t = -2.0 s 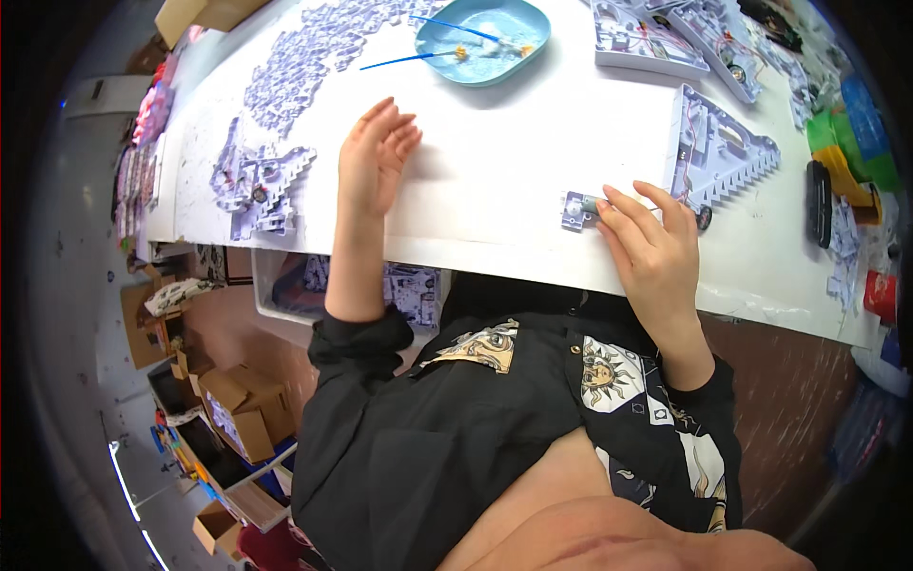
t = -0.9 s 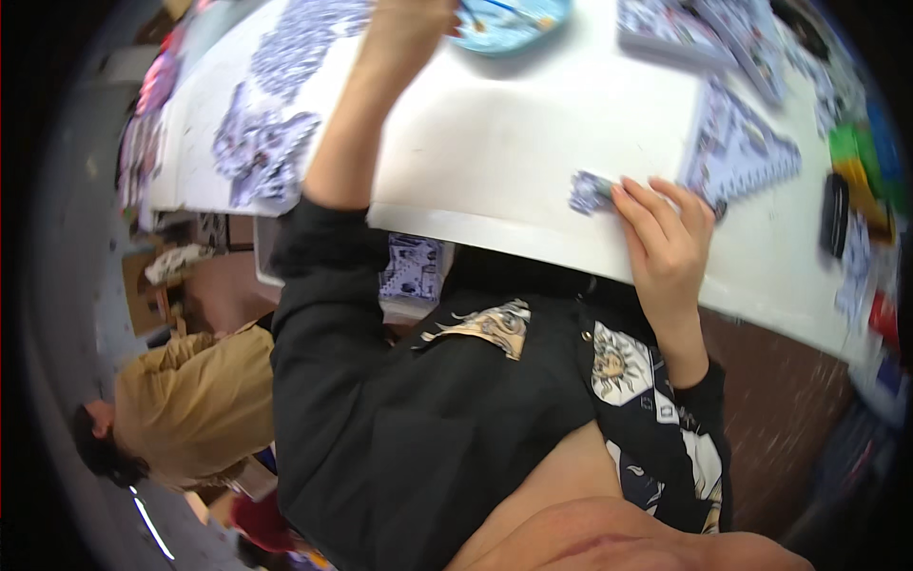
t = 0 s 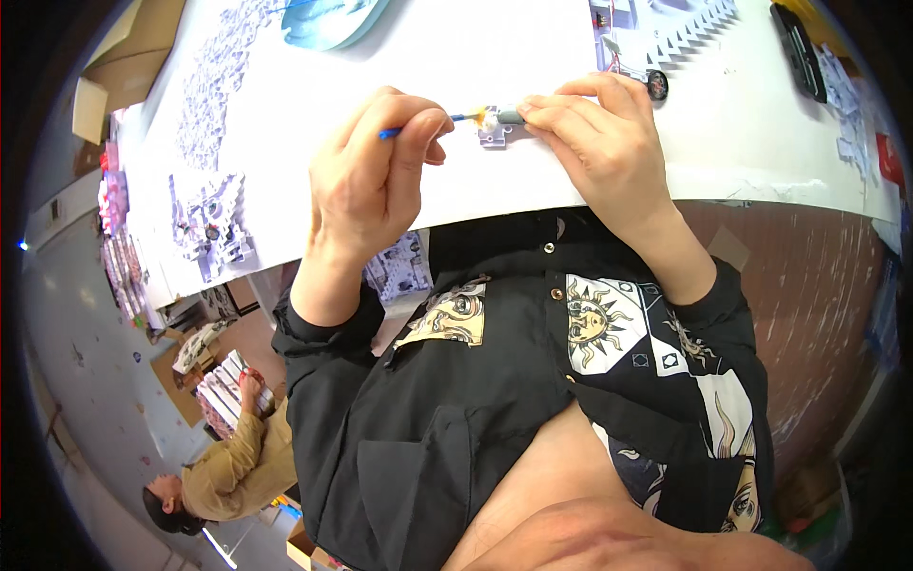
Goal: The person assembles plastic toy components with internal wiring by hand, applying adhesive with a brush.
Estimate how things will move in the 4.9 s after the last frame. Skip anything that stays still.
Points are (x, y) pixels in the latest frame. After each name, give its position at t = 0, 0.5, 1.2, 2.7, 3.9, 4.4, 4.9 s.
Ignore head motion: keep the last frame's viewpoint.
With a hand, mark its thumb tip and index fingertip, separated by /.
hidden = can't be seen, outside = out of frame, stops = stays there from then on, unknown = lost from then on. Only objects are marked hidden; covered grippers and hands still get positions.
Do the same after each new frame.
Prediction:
blue-handled glue brush: (448, 120) (454, 117) (375, 83) (284, 38) stops
left hand: (433, 115)/(434, 120) (446, 112)/(447, 117) (321, 80)/(362, 80) (183, 87)/(180, 77) (281, 159)/(257, 139) (303, 157)/(279, 133) (501, 153)/(494, 81)
right hand: (547, 128)/(541, 114) (544, 126)/(538, 112) (546, 122)/(537, 108) (546, 153)/(538, 127) unknown

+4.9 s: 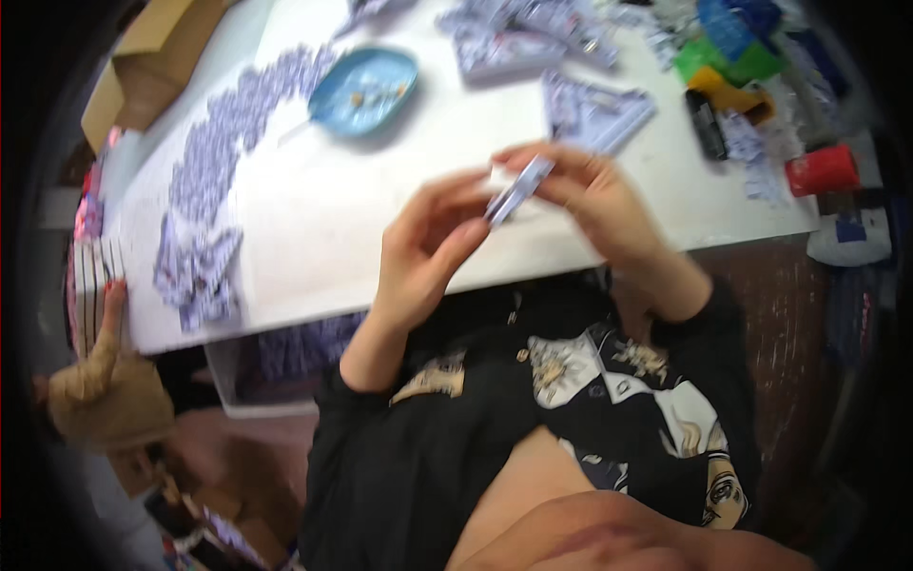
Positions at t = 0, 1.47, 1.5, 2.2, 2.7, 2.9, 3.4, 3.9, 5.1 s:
small lavender plastic gearbox cover: (518, 190) (423, 200) (423, 201) (422, 201) (422, 202) (421, 202) (424, 200) (423, 204) (428, 210)
left hand: (483, 224)/(481, 176) (417, 230)/(408, 216) (418, 229)/(409, 216) unknown
right hand: (532, 185)/(504, 167) (547, 225)/(542, 208) (546, 224)/(541, 208) (542, 226)/(543, 205) (545, 225)/(544, 208) stops

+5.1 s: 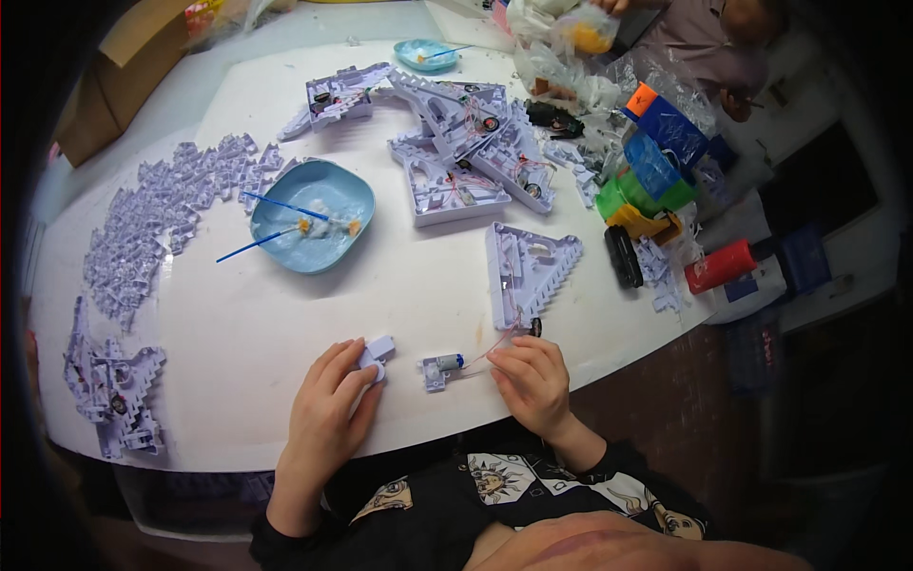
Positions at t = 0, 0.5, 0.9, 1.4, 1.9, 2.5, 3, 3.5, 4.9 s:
small lavender plastic gearbox cover: (377, 355) (378, 352) (380, 354) (378, 351) (380, 350) (380, 352) (354, 354) stops
left hand: (374, 387)/(369, 373) (373, 389)/(372, 371) (374, 388)/(373, 370) (374, 389)/(373, 371) (375, 387)/(374, 369) (373, 386)/(370, 372) (344, 388)/(344, 373) (310, 423)/(304, 381) (321, 428)/(321, 410)
right hand: (498, 370)/(496, 355) (500, 370)/(498, 355) (499, 371)/(496, 356) (498, 370)/(498, 355) (499, 370)/(497, 353) (497, 368)/(497, 354) (534, 367)/(540, 347) (570, 371)/(564, 329) (554, 45)/(565, 44)

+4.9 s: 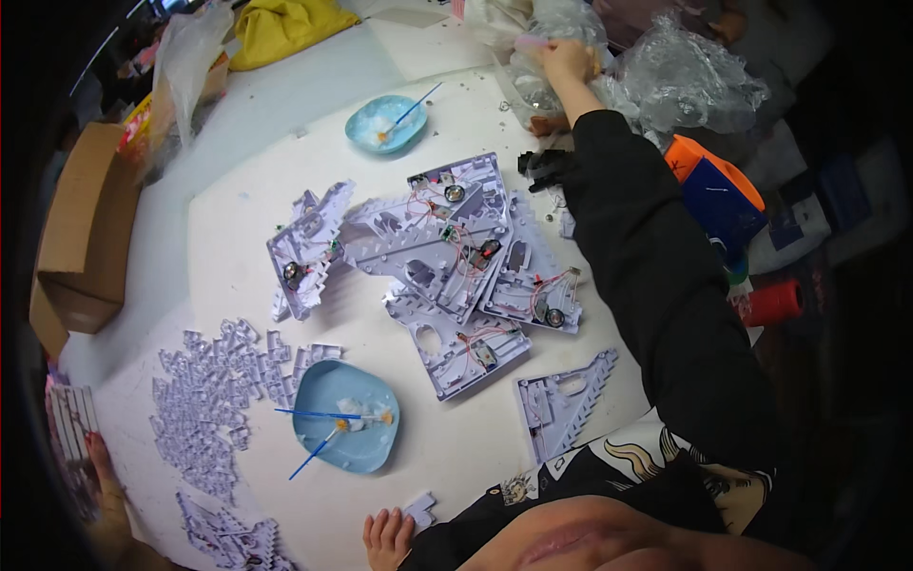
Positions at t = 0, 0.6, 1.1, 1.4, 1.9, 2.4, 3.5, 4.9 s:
clear zip bag of metal parts: (534, 79) (541, 53) (540, 39) (572, 91) (610, 432) outside hidden (135, 466)
left hand: (407, 525)/(405, 517) (421, 537)/(412, 521) (413, 534)/(409, 509) (400, 537)/(398, 533) outside outside unknown
right hand: (538, 46)/(550, 39) outside outside outside unknown

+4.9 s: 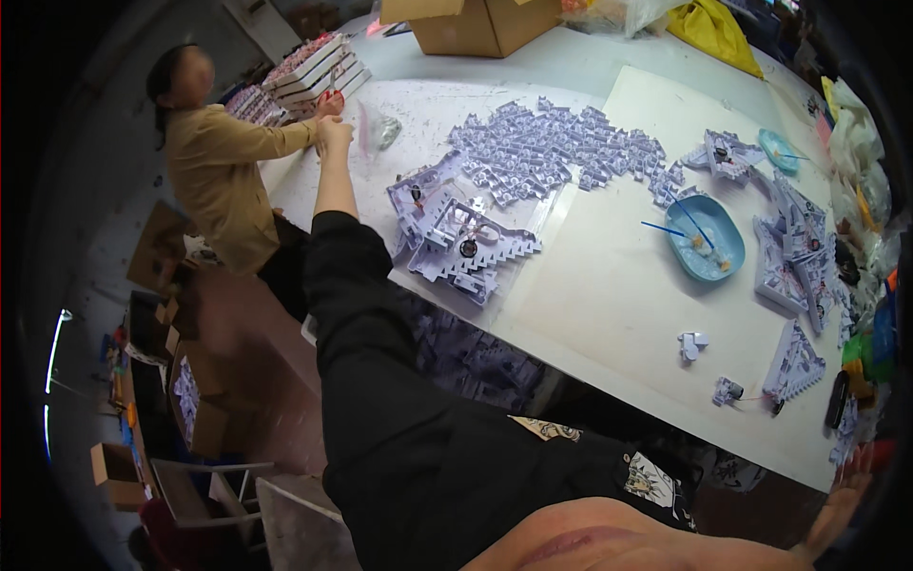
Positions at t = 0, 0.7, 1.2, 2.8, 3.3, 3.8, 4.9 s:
lavender toothed toy shell with wiring: (475, 244) (475, 244) (475, 244) (475, 244) (442, 218) (478, 197) (522, 236)
left hand: (367, 131)/(371, 128) (552, 315)/(565, 306) (735, 425)/(737, 418) (444, 205)/(455, 195) (382, 226)/(389, 231) (412, 216)/(416, 214) (481, 281)/(489, 261)

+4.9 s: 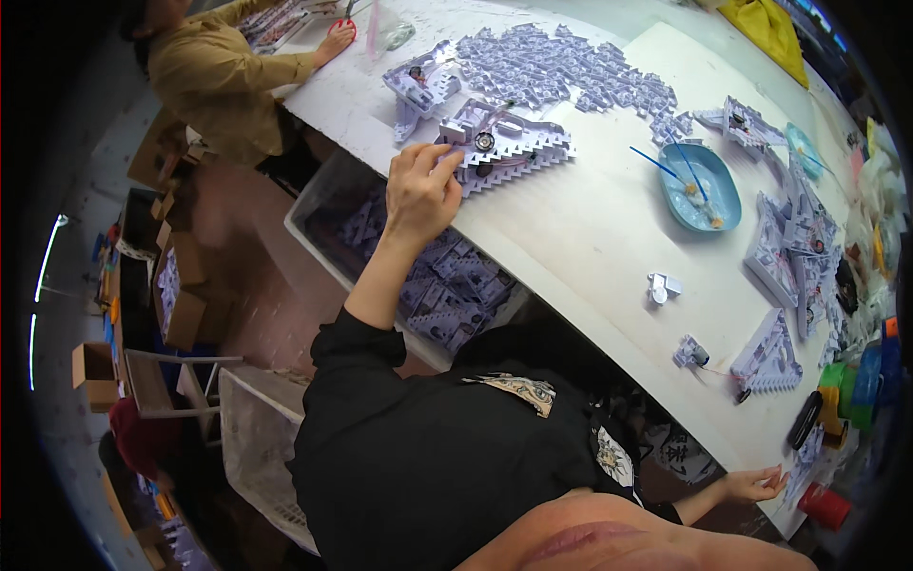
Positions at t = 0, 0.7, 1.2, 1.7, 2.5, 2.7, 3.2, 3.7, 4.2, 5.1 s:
lavender toothed toy shell with wiring: (499, 137) (467, 122) (463, 134) stops
left hand: (449, 175)/(461, 155) (501, 155)/(514, 138) (562, 231)/(570, 213) (562, 231)/(569, 215) (561, 228)/(568, 214) (564, 229)/(569, 216) (552, 225)/(565, 205) (618, 440)/(640, 454) (630, 426)/(632, 423) (610, 431)/(617, 429)
right hand: (777, 469)/(785, 473) (772, 465)/(780, 471) (773, 459)/(781, 463) (773, 455)/(783, 460) (774, 455)/(784, 459) (773, 456)/(783, 461) (764, 451)/(776, 457) (831, 408)/(859, 407) outside unknown

